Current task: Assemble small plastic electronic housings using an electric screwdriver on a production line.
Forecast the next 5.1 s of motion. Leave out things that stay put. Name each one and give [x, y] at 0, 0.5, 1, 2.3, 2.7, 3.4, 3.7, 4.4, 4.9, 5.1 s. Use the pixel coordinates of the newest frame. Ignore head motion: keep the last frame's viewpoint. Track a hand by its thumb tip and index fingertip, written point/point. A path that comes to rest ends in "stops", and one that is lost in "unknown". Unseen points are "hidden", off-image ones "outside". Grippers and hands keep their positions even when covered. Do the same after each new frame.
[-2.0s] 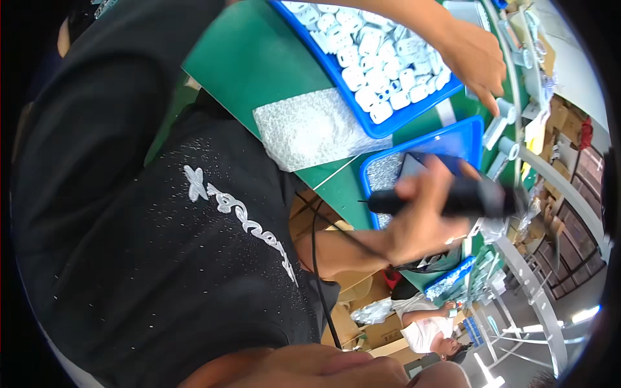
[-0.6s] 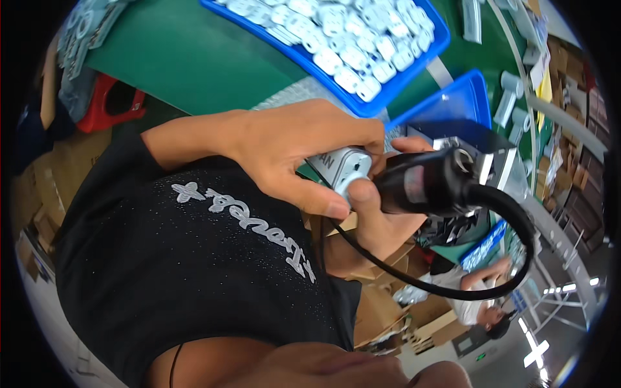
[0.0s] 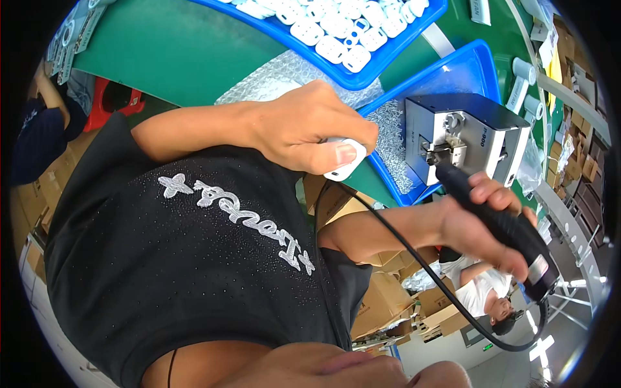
black electric screwdriver: [497, 223] [411, 254] [486, 278] [500, 223] [437, 270] [446, 256] [421, 39] [427, 31] [441, 116] [431, 125]
pale blue handheld fan: [330, 147] [334, 146] [340, 146] [336, 149] [338, 154] [331, 89] outside [471, 10] stops
pale blue handheld fan: hidden hidden hidden hidden hidden hidden hidden hidden [307, 56] [351, 133]
small white plastic end cap: [344, 160] [349, 167] [353, 173] [356, 174] [352, 175] [361, 155] hidden hidden hidden hidden
small white plastic end cap: hidden hidden hidden hidden hidden hidden hidden [377, 17] [365, 81] [368, 141]
left hand: [345, 160]/[352, 153] [352, 149]/[351, 151] [359, 160]/[356, 156] [358, 155]/[365, 155] [352, 158]/[385, 144] [354, 159]/[419, 126] outside unknown
right hand: [515, 290]/[534, 203] outside/[519, 361] [468, 374]/[530, 303] [510, 311]/[536, 224] [510, 374]/[488, 364] [495, 356]/[508, 314] [375, 38]/[420, 31] [371, 6]/outside [364, 76]/[427, 63] [386, 126]/[425, 112]

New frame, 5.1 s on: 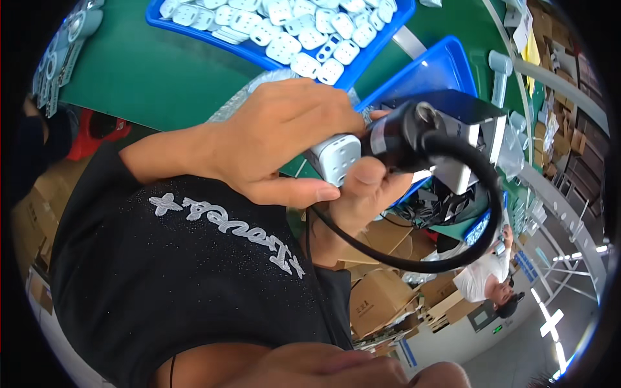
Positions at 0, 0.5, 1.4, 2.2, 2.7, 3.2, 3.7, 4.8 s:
black electric screwdriver: [398, 138] [467, 230] [425, 262] [425, 252] [456, 267] [369, 14] [394, 8] [395, 191]
pale blue handheld fan: [325, 153] [314, 169] [328, 179] [331, 175] [359, 83] outside [439, 21] [439, 21]
small white plastic end cap: [341, 160] [333, 178] [341, 183] [342, 182] [390, 159] hidden hidden hidden
left hand: [320, 185]/[349, 127] [317, 191]/[351, 160] [322, 204]/[355, 168] [323, 209]/[353, 167] [365, 164]/[409, 129] outside unknown
right hand: [353, 150]/[393, 122] [490, 307]/[510, 219] [478, 347]/[498, 311] [487, 325]/[509, 302] [484, 338]/[514, 274] [347, 38]/[387, 22] [362, 25]/[397, 12] [325, 183]/[390, 114]

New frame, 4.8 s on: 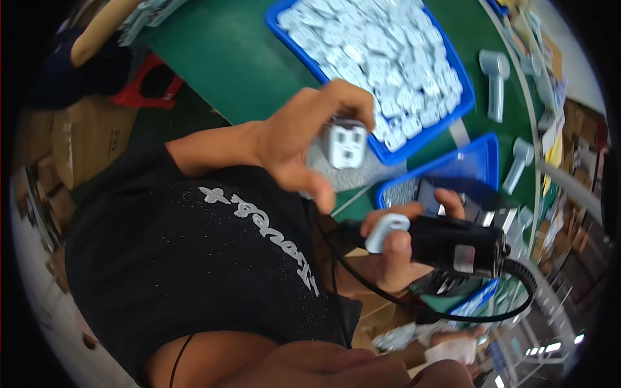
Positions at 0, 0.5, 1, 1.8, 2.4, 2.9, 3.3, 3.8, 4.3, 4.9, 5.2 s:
black electric screwdriver: [432, 242] [466, 307] [427, 323] [433, 299] [432, 293] [481, 270] [414, 344] [421, 299] [442, 95] [457, 120] [449, 196]
pale blue handheld fan: [342, 134] [362, 198] [369, 206] [372, 210] [371, 210] [369, 206] [370, 209] [366, 201] [470, 8] [474, 24] [474, 24]
pale blue handheld fan: hidden hidden hidden hidden hidden hidden hidden hidden hidden outside [257, 4]
small white plastic end cap: [386, 233] [375, 209] [386, 216] [389, 220] [385, 221] [386, 217] [387, 220] [383, 217] hidden hidden hidden
small white plastic end cap: hidden hidden hidden hidden hidden hidden hidden hidden hidden [431, 110] [422, 181]
left hand: [317, 213]/[361, 116] [364, 231]/[396, 201] [370, 239]/[400, 203] [370, 246]/[399, 209] [369, 246]/[399, 211] [370, 239]/[401, 207] [368, 239]/[402, 210] [363, 241]/[397, 210] [464, 42]/[483, 50] outside [296, 26]/outside
right hand: [390, 223]/[440, 187] [460, 361]/[498, 298] outside/[487, 376] [464, 380]/[486, 347] [479, 363]/[497, 336] [511, 302]/[507, 256] [442, 383]/[442, 373] [460, 363]/[465, 347] [406, 106]/[447, 109] [428, 106]/[460, 108] [435, 185]/[460, 148]

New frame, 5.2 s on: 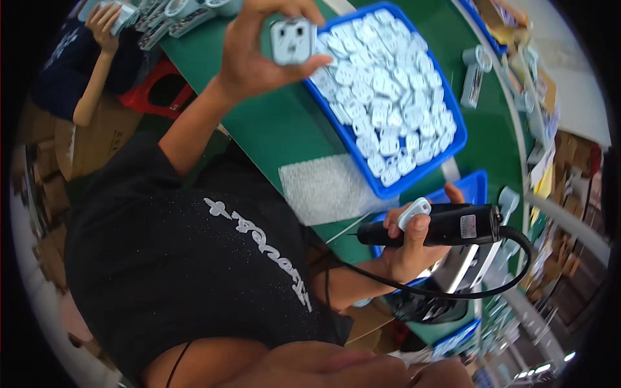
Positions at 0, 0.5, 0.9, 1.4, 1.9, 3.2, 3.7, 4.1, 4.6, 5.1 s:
black electric screwdriver: [437, 226] [418, 259] [461, 306] [413, 332] [414, 335] [416, 338] [404, 323] [446, 254] [410, 111] [453, 184]
pale blue handheld fan: [293, 41] [372, 242] [367, 240] [368, 241] [367, 242] [369, 243] [368, 238] [471, 136] [483, 166] [483, 166]
pale blue handheld fan: hidden hidden hidden hidden hidden hidden hidden hidden [292, 7] [305, 20]
small white plastic end cap: [413, 212] [374, 250] [372, 250] [381, 256] [381, 258] [381, 257] [384, 254] hidden hidden hidden
left hand: [322, 66]/[313, 6] [360, 271]/[393, 239] [358, 269]/[385, 240] [364, 276]/[391, 244] [363, 278]/[389, 246] [358, 279]/[391, 245] [364, 277]/[394, 246] [454, 149]/[480, 139] [387, 22]/outside [304, 43]/outside
right hand: [425, 215]/[450, 185] [397, 257]/[421, 243] [476, 347]/[491, 293] [417, 384]/[426, 376] outside/[467, 382] outside/[466, 357] [452, 385]/[441, 372] [469, 243]/[473, 216] [394, 127]/[418, 127] [427, 158]/[457, 149]

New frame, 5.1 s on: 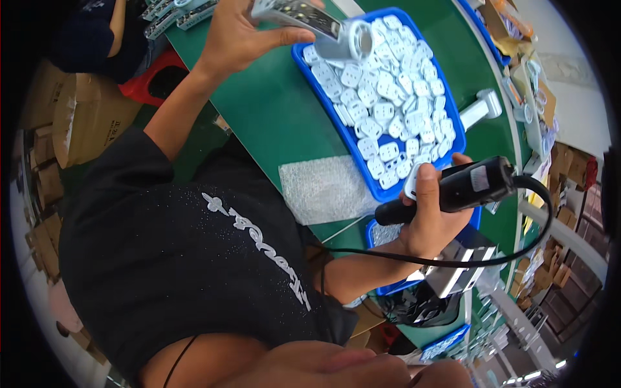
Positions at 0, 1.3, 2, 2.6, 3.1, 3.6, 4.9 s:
black electric screwdriver: [451, 190] [401, 356] [402, 320] [441, 321] [420, 315] [416, 327] [421, 187]
pale blue handheld fan: [312, 21] [358, 240] [359, 247] [358, 244] [358, 248] [355, 253] [469, 78]
small white plastic end cap: [415, 181] [373, 254] [375, 258] [374, 258] [375, 258] [371, 265] hidden
left hand: [310, 45]/outside [351, 271]/[379, 244] [352, 274]/[380, 249] [350, 274]/[381, 249] [351, 273]/[378, 250] [353, 282]/[381, 253] [276, 42]/[269, 4]
right hand: [426, 164]/[456, 156] outside [445, 386]/[460, 356] [454, 375]/[472, 315] [466, 366]/[475, 344] [453, 379]/[470, 367] [391, 165]/[423, 157]

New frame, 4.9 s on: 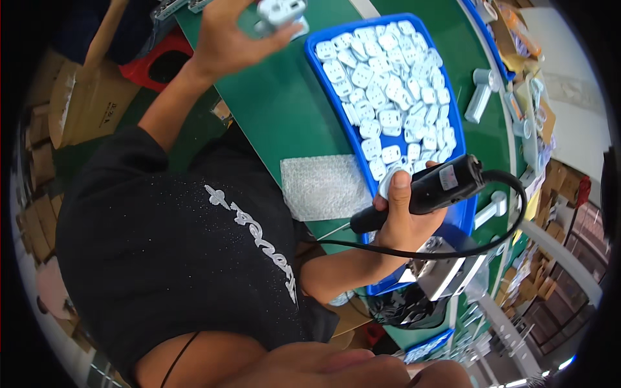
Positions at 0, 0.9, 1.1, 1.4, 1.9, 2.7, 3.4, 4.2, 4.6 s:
black electric screwdriver: [425, 192] [449, 306] [427, 325] [409, 330] [402, 324] [443, 329] [396, 321] [431, 227] [397, 172]
pale blue handheld fan: [281, 16] [350, 222] [353, 227] [357, 230] [357, 233] [358, 234] [358, 235] [459, 97] [471, 71]
small white plastic end cap: [390, 182] [356, 232] [362, 237] [369, 244] [368, 249] [370, 245] [371, 248] hidden hidden
left hand: [300, 30]/outside [343, 253]/[365, 222] [349, 253]/[376, 226] [351, 262]/[380, 237] [353, 265]/[379, 238] [351, 267]/[383, 237] [348, 268]/[382, 239] [457, 117]/[479, 115] [446, 77]/[473, 66]
right hand: [400, 168]/[428, 163] [470, 342]/[476, 299] [440, 382]/[470, 323] [442, 372]/[435, 372] [441, 382]/[453, 353] [450, 376]/[471, 327] [437, 379]/[459, 360] [411, 200]/[444, 200] [374, 175]/[407, 167]

